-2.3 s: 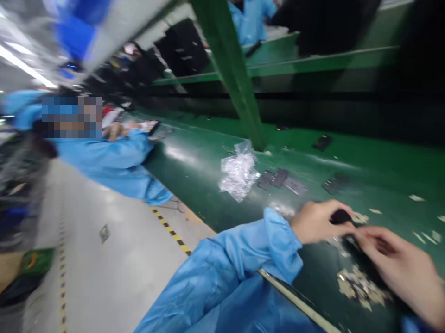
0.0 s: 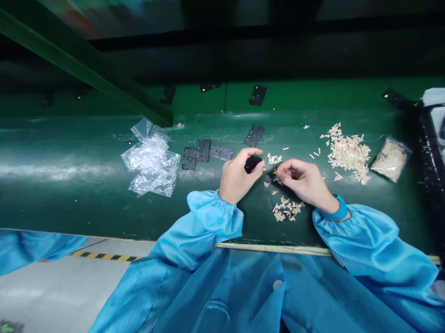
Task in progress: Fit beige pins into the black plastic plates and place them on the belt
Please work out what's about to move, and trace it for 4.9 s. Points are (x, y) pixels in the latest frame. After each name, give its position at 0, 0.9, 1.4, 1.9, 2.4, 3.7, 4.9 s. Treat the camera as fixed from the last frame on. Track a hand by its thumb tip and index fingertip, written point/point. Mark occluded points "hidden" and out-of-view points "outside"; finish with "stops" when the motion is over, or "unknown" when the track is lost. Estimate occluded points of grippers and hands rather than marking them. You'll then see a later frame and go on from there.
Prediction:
black plastic plate: (252, 164) (259, 166) (260, 167) (258, 170) (257, 165) (263, 163) (264, 164)
left hand: (263, 166)/(263, 157) (272, 173)/(269, 163) (272, 171)/(268, 160) (276, 185)/(269, 162) (272, 173)/(267, 155) (263, 162)/(263, 152) (264, 160)/(264, 152)
right hand: (276, 173)/(278, 176) (281, 172)/(281, 171) (284, 169)/(284, 173) (278, 176)/(276, 183) (280, 179)/(283, 183) (275, 176)/(282, 179) (275, 177)/(281, 177)

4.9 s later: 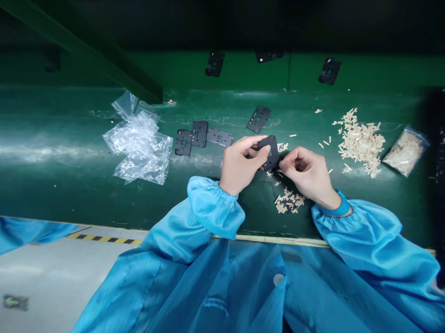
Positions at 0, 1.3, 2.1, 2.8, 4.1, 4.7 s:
left hand: (269, 149)/(269, 139) (272, 149)/(272, 143) (274, 146)/(272, 145) (264, 140)/(261, 136) (263, 140)/(258, 137) (274, 148)/(261, 150)
right hand: (280, 167)/(286, 167) (282, 174)/(287, 176) (286, 175)/(288, 173) (289, 160)/(284, 157) (284, 164)/(285, 155) (296, 158)/(298, 155)

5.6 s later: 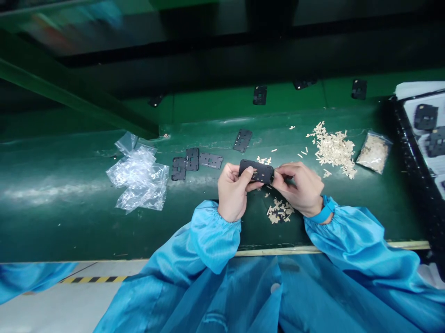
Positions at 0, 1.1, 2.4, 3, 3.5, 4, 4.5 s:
black plastic plate: (257, 172) (255, 171) (331, 66) hidden hidden hidden hidden
black plastic plate: (243, 140) (243, 140) (243, 140) (243, 140) (243, 140) (246, 136) (255, 165)
black plastic plate: (259, 95) (259, 95) (259, 95) (231, 126) (215, 143) stops
black plastic plate: (304, 83) (304, 83) hidden (333, 93) (320, 87) (282, 143) (278, 145)
left hand: (255, 165)/(242, 172) (253, 166)/(241, 173) (262, 142)/(266, 142) (278, 93)/(281, 93) (207, 140)/(211, 131) (246, 143)/(242, 130) (261, 166)/(260, 164)
right hand: (274, 173)/(276, 174) (263, 186)/(270, 161) (322, 80)/(320, 69) (328, 92)/(335, 85) (314, 92)/(321, 90) (295, 144)/(278, 141) (283, 200)/(280, 201)

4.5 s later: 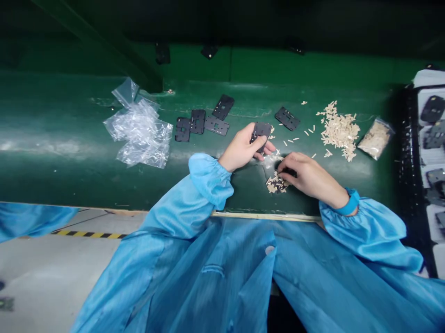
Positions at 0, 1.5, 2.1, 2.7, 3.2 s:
black plastic plate: (261, 136) (254, 134) (264, 146) (263, 144) (255, 137)
left hand: (267, 137)/(266, 137) (256, 139)/(257, 131) (272, 151)/(269, 146) (273, 150)/(266, 147) (268, 143)/(262, 140)
right hand: (281, 174)/(278, 175) (279, 167)/(277, 170) (281, 163)/(282, 168) (279, 152)/(279, 155) (270, 147)/(271, 151)

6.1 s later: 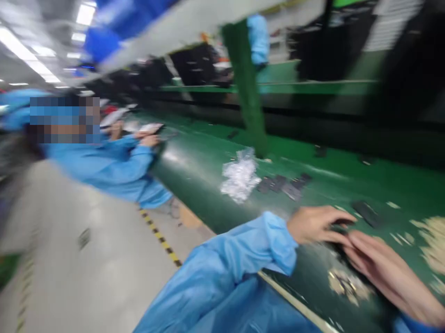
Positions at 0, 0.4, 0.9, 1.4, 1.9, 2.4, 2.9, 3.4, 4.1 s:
black plastic plate: (341, 225) (331, 216) (326, 205) (334, 214) (336, 216) (338, 218) stops
left hand: (357, 246)/(357, 223) (344, 246)/(343, 212) (338, 215)/(335, 204) (338, 218)/(337, 214) (336, 220)/(340, 215) (339, 221)/(342, 216) (344, 222)/(342, 215) (345, 222)/(344, 217) (347, 220)/(339, 218)
right hand: (346, 239)/(347, 241) (350, 238)/(349, 249) (350, 236)/(355, 243) (343, 239)/(348, 242) (340, 239)/(346, 242) (341, 239)/(346, 240) (341, 234)/(349, 241) (346, 236)/(351, 244) (355, 231)/(355, 235)

